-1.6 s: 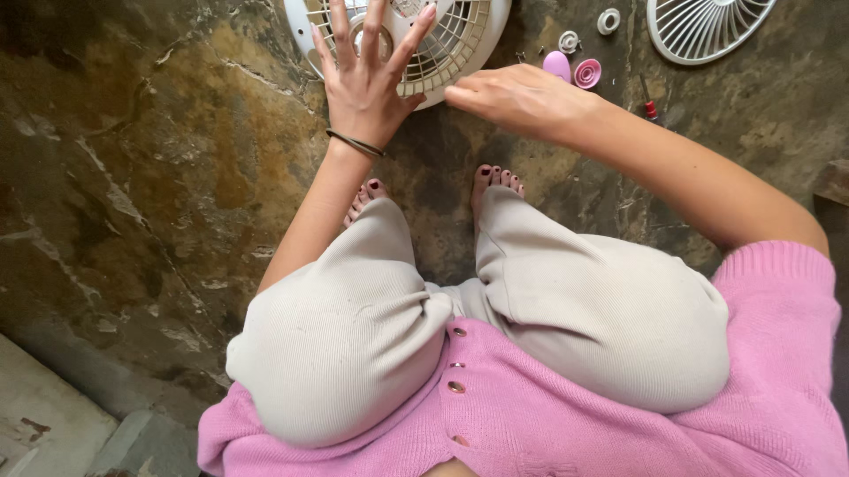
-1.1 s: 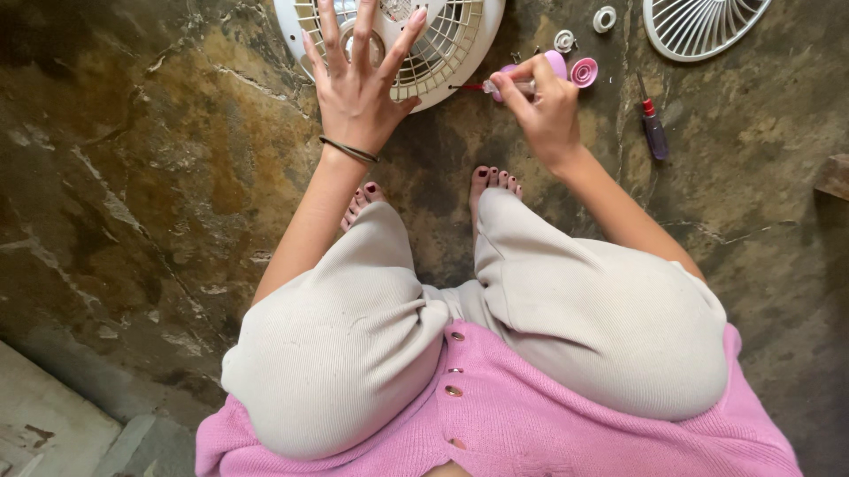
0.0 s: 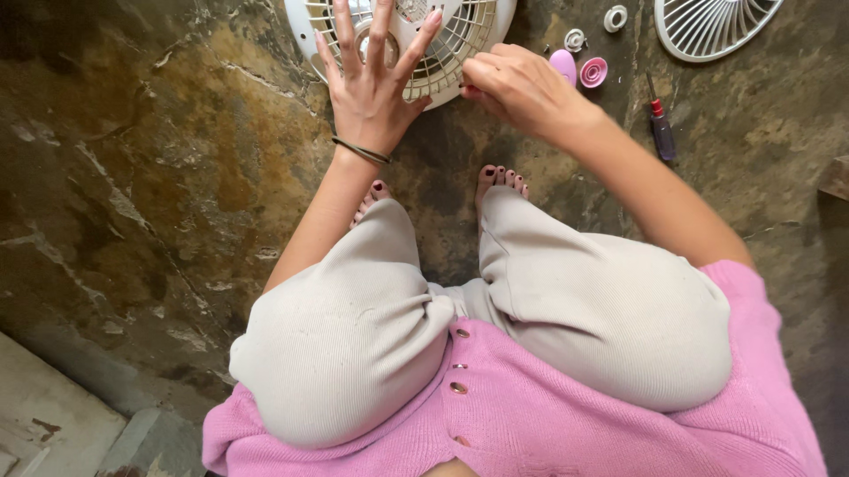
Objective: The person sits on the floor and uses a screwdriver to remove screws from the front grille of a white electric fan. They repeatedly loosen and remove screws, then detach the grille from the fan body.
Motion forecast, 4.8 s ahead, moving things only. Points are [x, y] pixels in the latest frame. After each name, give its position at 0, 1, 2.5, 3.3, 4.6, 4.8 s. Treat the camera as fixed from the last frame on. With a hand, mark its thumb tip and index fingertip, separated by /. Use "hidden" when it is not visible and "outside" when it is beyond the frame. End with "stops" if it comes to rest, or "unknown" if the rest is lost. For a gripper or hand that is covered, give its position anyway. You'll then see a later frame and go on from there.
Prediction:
clear-handled screwdriver with red shaft: [470, 87] hidden hidden [479, 87] [556, 163] [550, 156]
left hand: [421, 95]/[436, 24] [419, 91]/[426, 17] [412, 83]/[434, 18] [421, 91]/[429, 17] [276, 16]/[313, 28] [287, 11]/[282, 2]
right hand: [467, 96]/[482, 83] [446, 95]/[448, 56] [478, 87]/[473, 75] [483, 100]/[470, 76] [566, 178]/[570, 163] [548, 154]/[550, 136]

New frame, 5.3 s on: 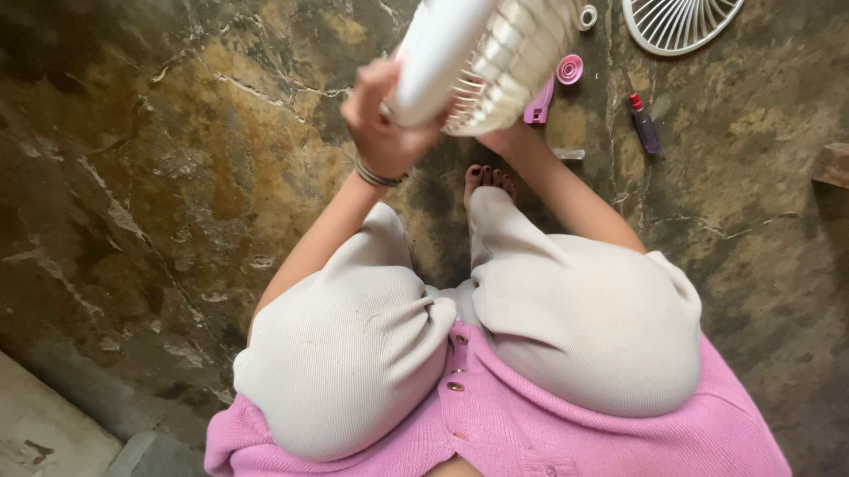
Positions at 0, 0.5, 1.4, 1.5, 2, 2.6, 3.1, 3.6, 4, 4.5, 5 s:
white electric fan body: [480, 53] [475, 56] [326, 28] [322, 27] [350, 36] [374, 42] [369, 48] [371, 51] [376, 53] [377, 43] [376, 44]
clear-handled screwdriver with red shaft: [554, 154] [554, 154] [554, 154] [554, 154] [539, 155] [514, 118] [483, 107] [448, 118] [454, 110] [469, 118] [480, 93]
left hand: [450, 101]/[404, 62] [461, 102]/[419, 59] [226, 36]/[247, 9] [224, 33]/[246, 12] [263, 54]/[283, 37] [287, 56]/[270, 35] [380, 67]/[340, 13] [369, 83]/[432, 51] [385, 84]/[436, 60] [380, 80]/[433, 55] [377, 82]/[434, 57]
right hand: [486, 62]/[458, 64] [514, 71]/[483, 65] [444, 97]/[427, 85] [440, 99]/[423, 87] [556, 171]/[559, 149] [517, 129]/[522, 115] [490, 109]/[496, 95] [456, 124]/[464, 105] [451, 115]/[463, 100] [475, 124]/[460, 115] [475, 100]/[486, 79]

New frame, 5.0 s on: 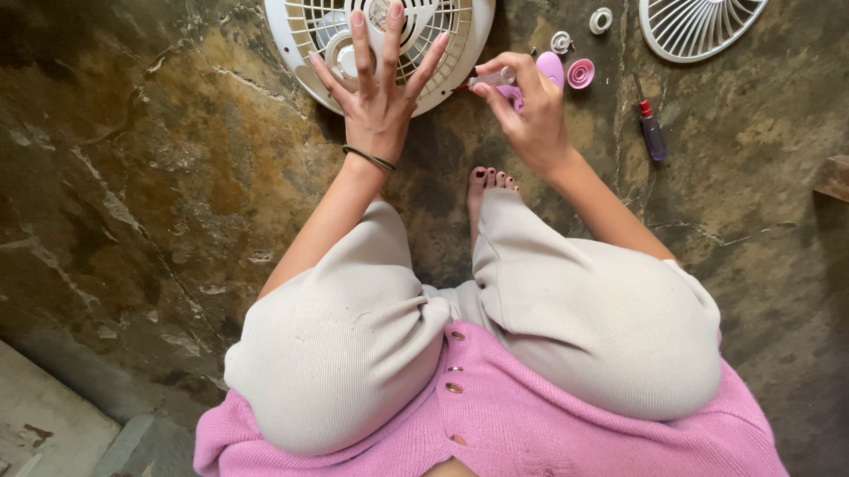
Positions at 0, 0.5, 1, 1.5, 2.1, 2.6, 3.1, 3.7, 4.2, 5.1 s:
clear-handled screwdriver with red shaft: [487, 81] [472, 97] [458, 91] hidden hidden hidden [440, 133] [488, 89] [482, 93] [469, 101]
right hand: [480, 90]/[492, 69] [458, 102]/[479, 87] [455, 96]/[466, 80] [448, 97]/[460, 82] [464, 95]/[438, 72] [458, 97]/[441, 76] [443, 162]/[436, 119] [488, 83]/[498, 83] [471, 94]/[483, 87] [455, 126]/[471, 93]

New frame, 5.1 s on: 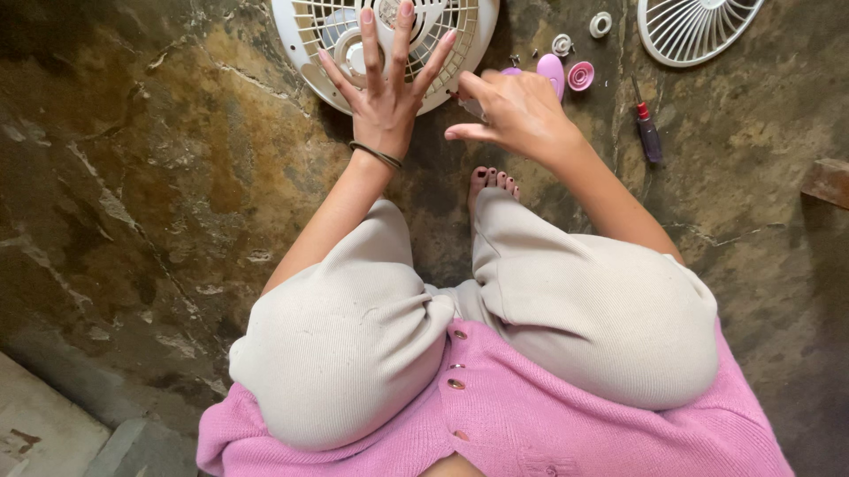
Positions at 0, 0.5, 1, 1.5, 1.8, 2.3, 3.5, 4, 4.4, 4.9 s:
white electric fan body: [386, 27] [386, 27] [387, 30] [384, 23] [388, 19] [388, 20] [421, 26] [504, 49] [466, 27] [346, 1]
clear-handled screwdriver with red shaft: [470, 105] [468, 103] [467, 102] [466, 100] [472, 99] [461, 98] [549, 179] stops
left hand: [385, 68]/[449, 40] [389, 65]/[446, 38] [380, 66]/[448, 39] [374, 68]/[445, 38] [383, 70]/[445, 38] [436, 83]/[419, 35] [391, 47]/[338, 13] [491, 149]/[503, 110] [427, 50]/outside outside
right hand: [456, 130]/[471, 97] [476, 112]/[453, 90] [465, 118]/[447, 81] [474, 115]/[452, 78] [470, 91]/[477, 76] [469, 99]/[453, 71] [579, 99]/[557, 102] [553, 83]/[540, 67] [615, 51]/[579, 22] [524, 24]/[487, 20]

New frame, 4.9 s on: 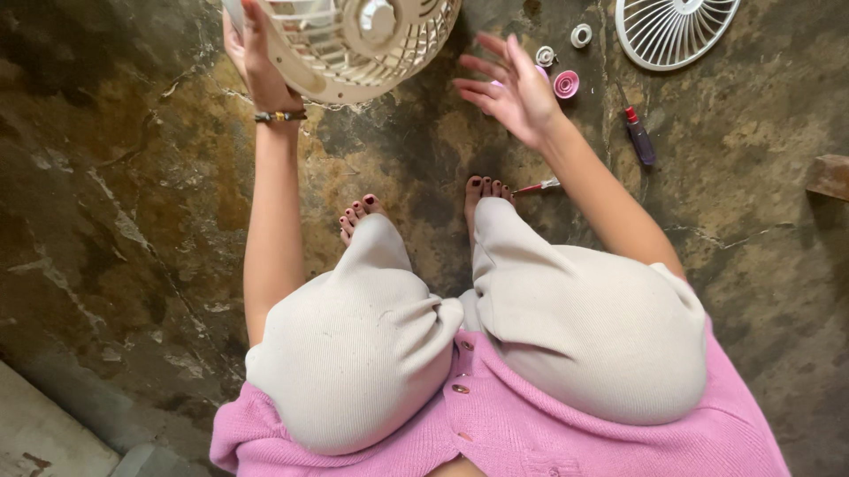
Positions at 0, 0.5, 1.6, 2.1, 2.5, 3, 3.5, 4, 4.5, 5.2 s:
white electric fan body: [345, 24] [492, 63] [381, 39] [329, 34] [364, 43] [367, 52] [379, 44] [379, 40] [379, 42] [382, 50]
left hand: [251, 16]/outside [485, 150]/[473, 85] [311, 37]/[306, 11] [228, 51]/[256, 35] [268, 64]/[298, 45] [284, 87]/[310, 67] [296, 73]/[299, 57] [294, 66]/[269, 49] [421, 127]/[416, 99] [426, 128]/[421, 106]
right hand: [515, 39]/[480, 37] [537, 63]/[499, 52] [517, 46]/[499, 30] [449, 89]/[438, 81] [420, 111]/[431, 96] [428, 122]/[447, 99] [438, 112]/[457, 102] [453, 118]/[454, 117] [489, 142]/[466, 116] [555, 187]/[560, 178]

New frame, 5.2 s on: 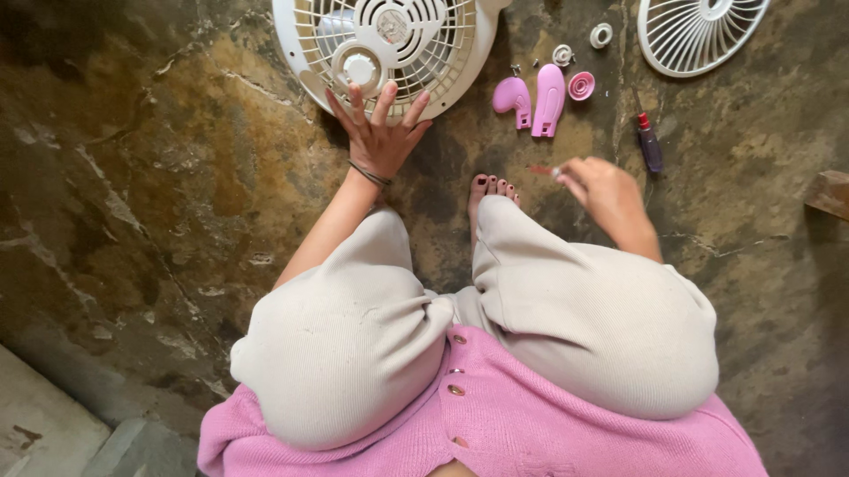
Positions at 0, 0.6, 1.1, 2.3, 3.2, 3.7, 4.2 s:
clear-handled screwdriver with red shaft: [560, 175] [499, 97] [488, 98] [468, 91] [461, 92] [459, 134] [464, 93]
right hand: [559, 182]/[565, 173] [498, 101]/[506, 89] [484, 108]/[494, 95] [470, 106]/[471, 80] [459, 100]/[471, 78] [462, 155]/[446, 108] [478, 116]/[476, 101]

